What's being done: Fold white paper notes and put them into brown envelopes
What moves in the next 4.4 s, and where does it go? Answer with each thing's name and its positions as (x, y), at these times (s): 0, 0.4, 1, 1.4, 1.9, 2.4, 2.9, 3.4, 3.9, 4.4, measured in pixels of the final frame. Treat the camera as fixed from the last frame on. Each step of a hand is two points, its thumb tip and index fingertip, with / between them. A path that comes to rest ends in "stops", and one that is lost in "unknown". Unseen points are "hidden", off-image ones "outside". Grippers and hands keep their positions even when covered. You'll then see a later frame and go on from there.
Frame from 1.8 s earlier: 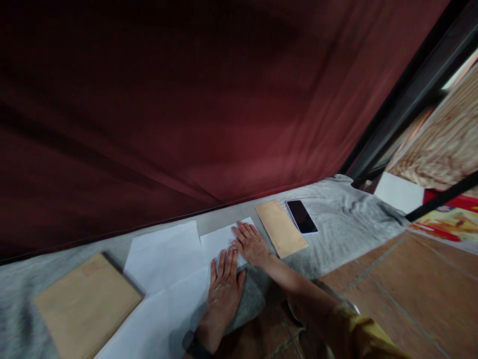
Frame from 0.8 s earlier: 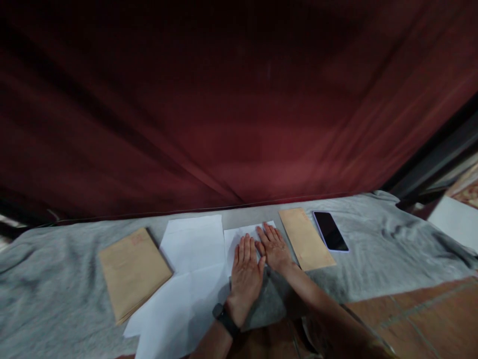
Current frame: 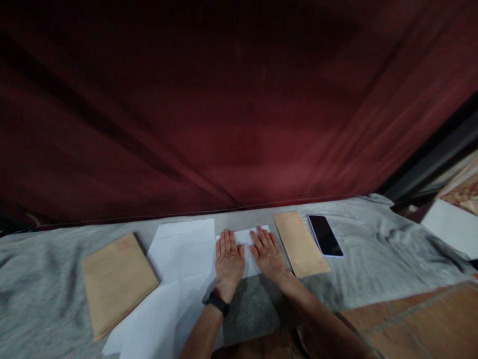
left hand: (241, 247)/(234, 231) (243, 259)/(239, 242) (251, 269)/(252, 251) (243, 271)/(249, 252) (252, 270)/(251, 251) (252, 270)/(252, 250) (250, 271)/(245, 251) (242, 277)/(231, 257) (246, 252)/(244, 236) (244, 256)/(235, 240)
right hand: (253, 248)/(253, 233) (255, 247)/(254, 233) (258, 247)/(268, 231) (242, 267)/(245, 244) (256, 257)/(263, 238) (257, 256)/(257, 237) (252, 256)/(251, 240) stops

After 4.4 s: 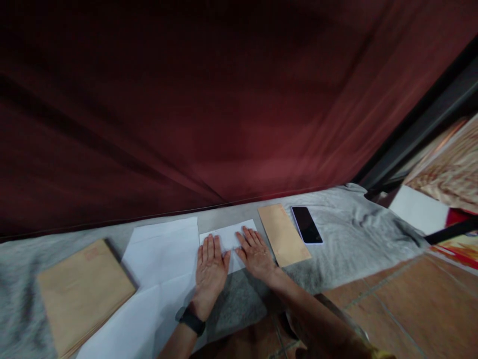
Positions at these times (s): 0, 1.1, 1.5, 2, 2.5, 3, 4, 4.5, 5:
folded white paper note: (230, 247) (228, 248) (230, 250) (229, 251) (230, 251) (230, 248) (235, 248) (242, 246) (240, 259)
left hand: (227, 253)/(218, 238) (227, 265)/(221, 247) (241, 252)/(237, 235) (235, 252)/(218, 237) (229, 256)/(219, 240) (227, 256)/(221, 240) (232, 257)/(225, 242) (221, 249)/(217, 230) (224, 263)/(218, 245)
right hand: (238, 251)/(237, 234) (241, 239)/(247, 224) (242, 241)/(247, 226) (241, 242)/(246, 226) (238, 245)/(239, 228) (240, 249)/(241, 232) (239, 229)/(237, 221) (258, 232)/(258, 237) (259, 260)/(257, 257)

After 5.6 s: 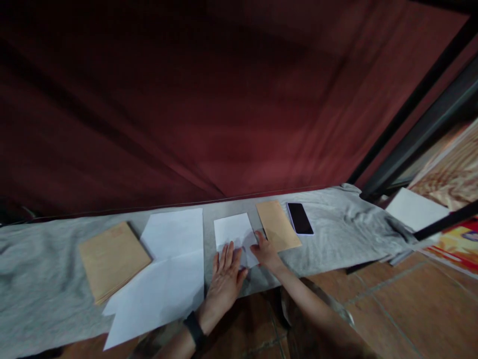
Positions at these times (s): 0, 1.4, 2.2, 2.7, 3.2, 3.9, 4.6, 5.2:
left hand: (242, 269)/(240, 251) (240, 267)/(242, 248) (239, 267)/(239, 249) (237, 284)/(228, 264) (229, 296)/(234, 271) (164, 308)/(189, 274) (164, 302)/(193, 271) (224, 266)/(226, 246)
right hand: (256, 247)/(254, 233) (225, 231)/(219, 222) (240, 251)/(240, 236) stops

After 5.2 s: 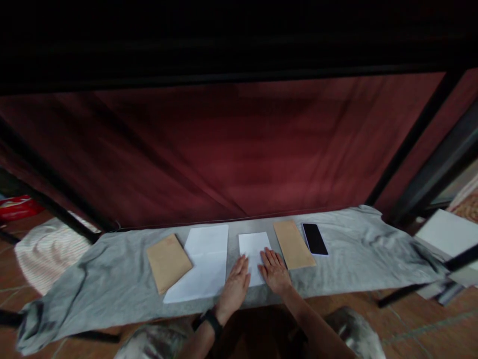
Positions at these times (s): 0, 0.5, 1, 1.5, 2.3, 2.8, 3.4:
left hand: (247, 275)/(248, 258) (253, 273)/(248, 259) (254, 266)/(253, 251) (254, 257)/(249, 245) (252, 255)/(248, 243) (258, 266)/(254, 251) (252, 291)/(249, 273)
right hand: (261, 266)/(261, 253) (262, 265)/(262, 253) (262, 266)/(262, 253) (262, 265)/(263, 252) (261, 247)/(263, 236) (260, 248)/(263, 236) (260, 258)/(259, 245)

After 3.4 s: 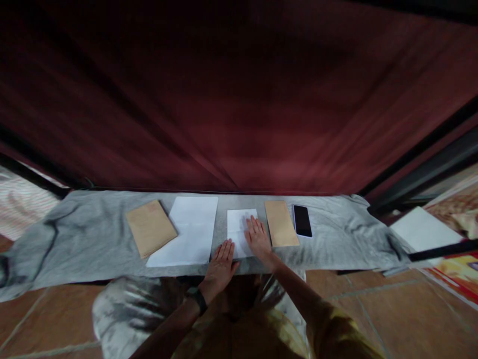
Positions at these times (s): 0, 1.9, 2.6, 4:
left hand: (236, 263)/(234, 246) (227, 241)/(228, 243) (227, 235)/(225, 235) (243, 248)/(242, 235)
right hand: (247, 234)/(247, 221) (257, 240)/(255, 239) unknown

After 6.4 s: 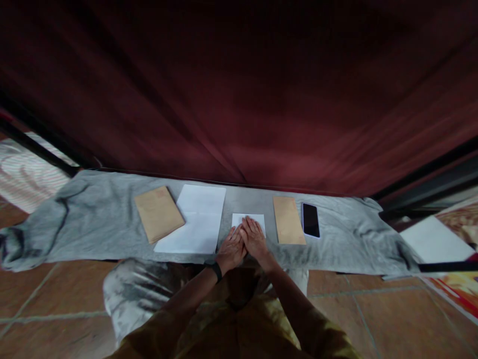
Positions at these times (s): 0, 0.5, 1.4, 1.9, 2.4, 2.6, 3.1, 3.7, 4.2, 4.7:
left hand: (246, 247)/(249, 232) (250, 242)/(248, 224) (250, 239)/(251, 224) (247, 239)/(251, 223) (247, 238)/(249, 223) (242, 234)/(242, 218) (246, 230)/(246, 217) (241, 231)/(236, 218) (242, 232)/(240, 218) (247, 240)/(250, 227)
right hand: (243, 232)/(243, 220) (255, 233)/(257, 220) (255, 234)/(258, 221) (254, 234)/(259, 220) (251, 227)/(252, 216) (252, 227)/(256, 216) (252, 226)/(256, 215) (249, 228)/(254, 217) (256, 233)/(264, 221) (261, 229)/(266, 219)

